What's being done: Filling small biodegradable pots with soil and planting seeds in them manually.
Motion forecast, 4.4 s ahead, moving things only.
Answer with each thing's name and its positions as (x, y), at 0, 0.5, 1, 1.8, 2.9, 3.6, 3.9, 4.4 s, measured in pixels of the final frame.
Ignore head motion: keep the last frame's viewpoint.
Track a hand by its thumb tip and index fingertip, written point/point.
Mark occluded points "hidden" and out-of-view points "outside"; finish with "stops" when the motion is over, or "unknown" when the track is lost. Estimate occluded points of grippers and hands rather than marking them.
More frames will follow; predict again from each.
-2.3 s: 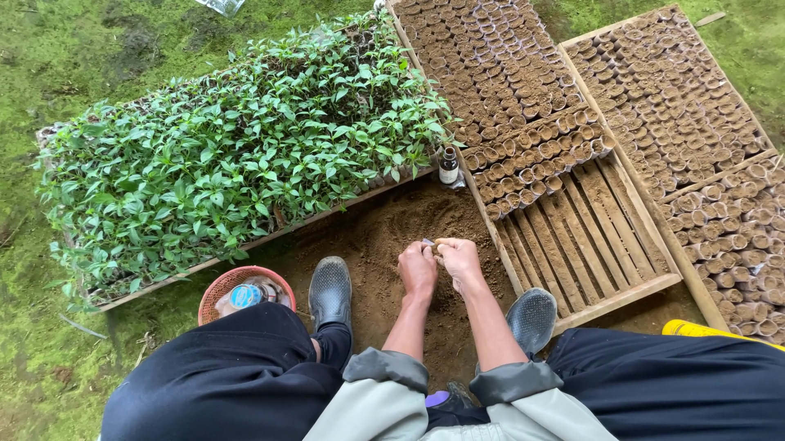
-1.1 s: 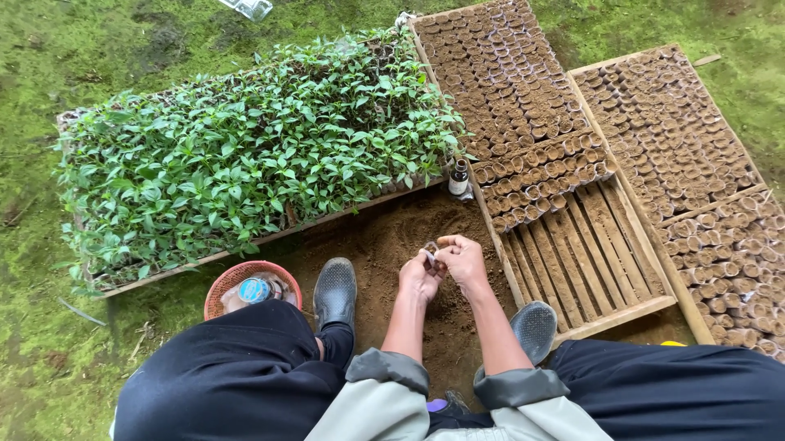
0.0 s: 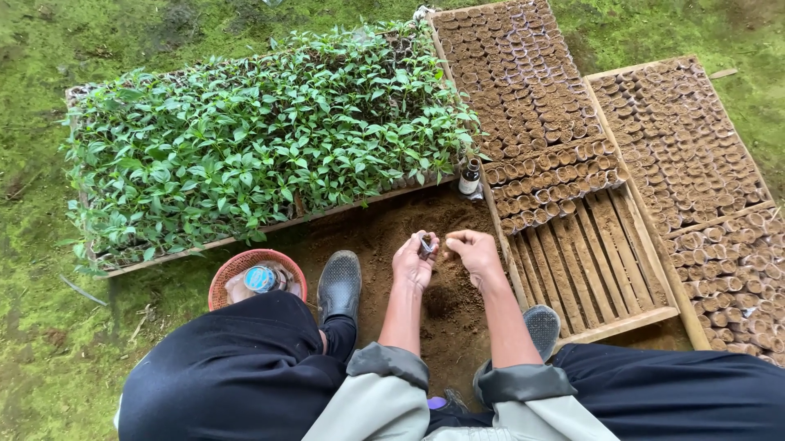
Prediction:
right hand: (448, 242)/(448, 234) (438, 237)/(433, 226) (432, 239)/(435, 235) (429, 255)/(429, 251) (440, 254)/(435, 241) (432, 277)/(432, 269) (440, 256)/(444, 247) (439, 234)/(435, 225)

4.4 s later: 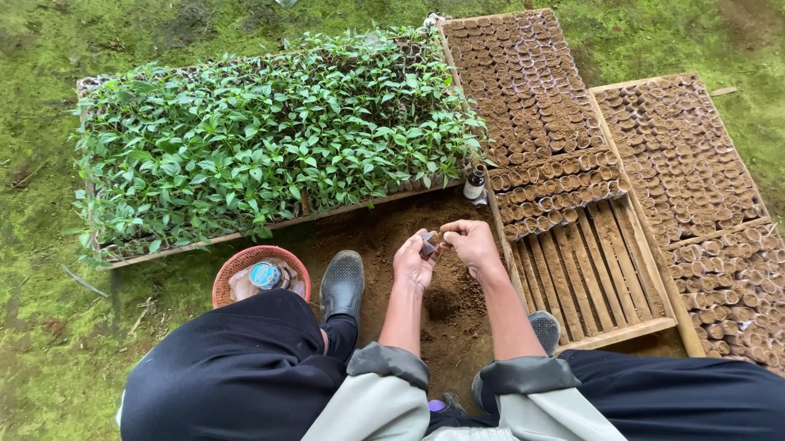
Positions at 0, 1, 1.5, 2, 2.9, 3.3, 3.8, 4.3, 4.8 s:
right hand: (448, 236)/(444, 226) (450, 243)/(437, 234) (445, 240)/(442, 234) (423, 236)/(420, 222) (448, 231)/(446, 225) (442, 231)/(439, 222) (442, 234)/(436, 224) (425, 236)/(434, 229) (439, 238)/(445, 233)

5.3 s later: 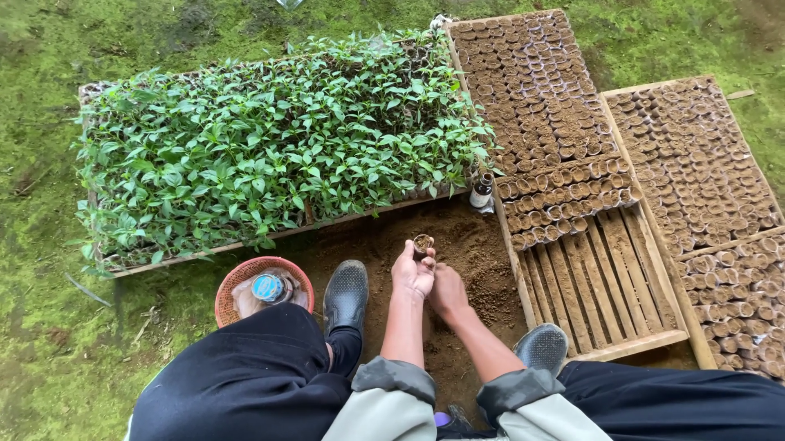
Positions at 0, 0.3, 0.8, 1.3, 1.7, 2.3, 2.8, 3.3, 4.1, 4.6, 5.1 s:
small translucent seedling pot: (423, 245) (425, 246) (436, 250) (452, 248) (495, 246) (592, 226) (616, 209) (607, 203) (610, 201) (610, 201) (596, 208)
left hand: (405, 241)/(418, 241) (408, 239)/(419, 236) (418, 239)/(428, 235) (437, 240)/(444, 236) (480, 244)/(483, 241) (555, 233)/(557, 224) (596, 210)/(596, 210) (595, 209)/(595, 211) (588, 200)/(588, 199) (591, 200)/(596, 200) (579, 216)/(595, 205)
right hand: (431, 281)/(430, 276) (448, 246)/(447, 238) (445, 242)/(449, 241) (452, 245)/(454, 244) (492, 245)/(491, 238) (592, 232)/(594, 226) (609, 211)/(610, 206) (600, 205)/(600, 201) (591, 220)/(591, 219) (608, 221)/(604, 220) (596, 205)/(597, 212)

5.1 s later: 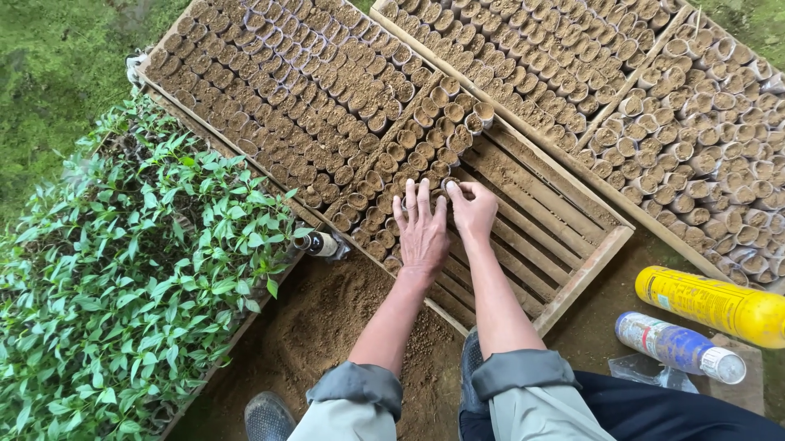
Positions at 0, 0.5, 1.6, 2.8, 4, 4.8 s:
left hand: (433, 224)/(441, 199) (400, 267)/(397, 257) (312, 361)/(307, 355) (386, 286)/(385, 275) (392, 273)/(391, 264) (292, 337)/(290, 332)
right hand: (447, 186)/(456, 186) (451, 229)/(450, 228) (343, 341)/(343, 339) (428, 226)/(429, 214) (425, 204)/(440, 207) (323, 301)/(312, 290)

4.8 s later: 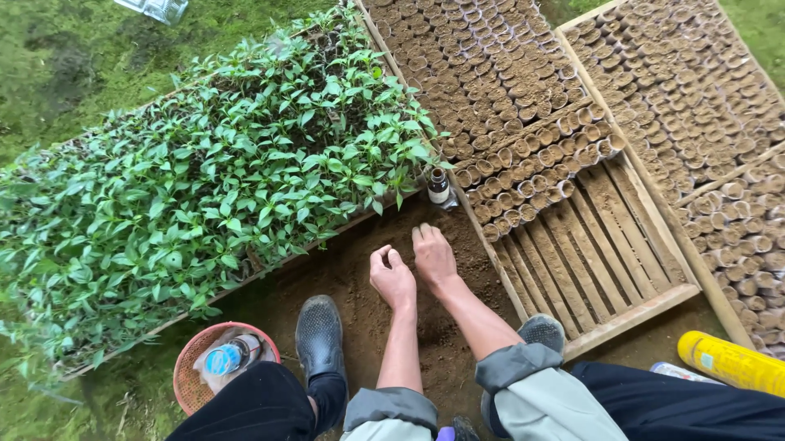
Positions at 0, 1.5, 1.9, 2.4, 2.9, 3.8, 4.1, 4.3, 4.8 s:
left hand: (393, 252)/(392, 248) (537, 234)/(538, 228) (545, 231)/(545, 226) (548, 229)/(548, 224) (546, 227)/(546, 222) (486, 239)/(491, 234) (414, 255)/(427, 268) (399, 274)/(395, 269) (389, 278)/(398, 286)
right hand: (421, 240)/(415, 227) (553, 200)/(559, 205) (593, 202)/(593, 191) (583, 196)/(588, 185) (570, 186)/(572, 194) (543, 213)/(539, 217) (440, 264)/(439, 260) (428, 280)/(425, 274) (417, 277)/(430, 287)

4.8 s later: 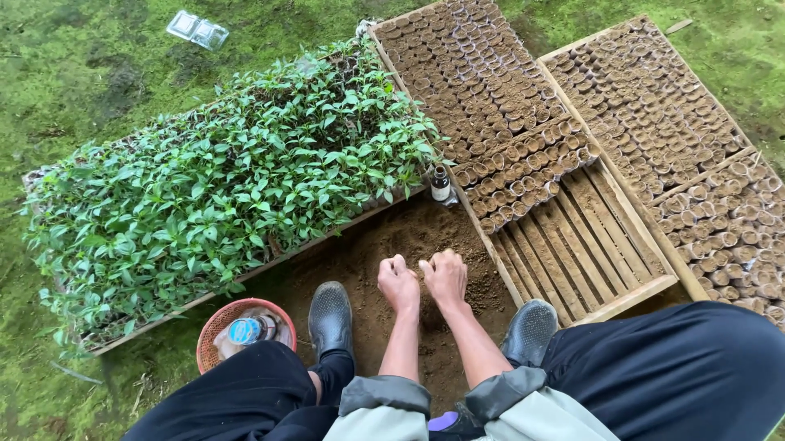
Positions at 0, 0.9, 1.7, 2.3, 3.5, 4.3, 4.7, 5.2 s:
small translucent seedling pot: hidden hidden hidden (455, 209) (438, 244) (438, 251) (431, 255) (427, 250)
left hand: (398, 257)/(405, 265) (399, 252)/(407, 262) (446, 171)/(440, 162) (446, 172)/(438, 159) (428, 251)/(417, 238) (441, 260)/(428, 243) (427, 260)/(426, 257) (423, 257)/(424, 256)
right hand: (422, 263)/(433, 272) (435, 246)/(437, 252) (443, 192)/(443, 198) (452, 219)/(451, 220) (447, 242)/(446, 242) (443, 247)/(440, 249) (439, 254)/(437, 259) (433, 256)/(431, 254)

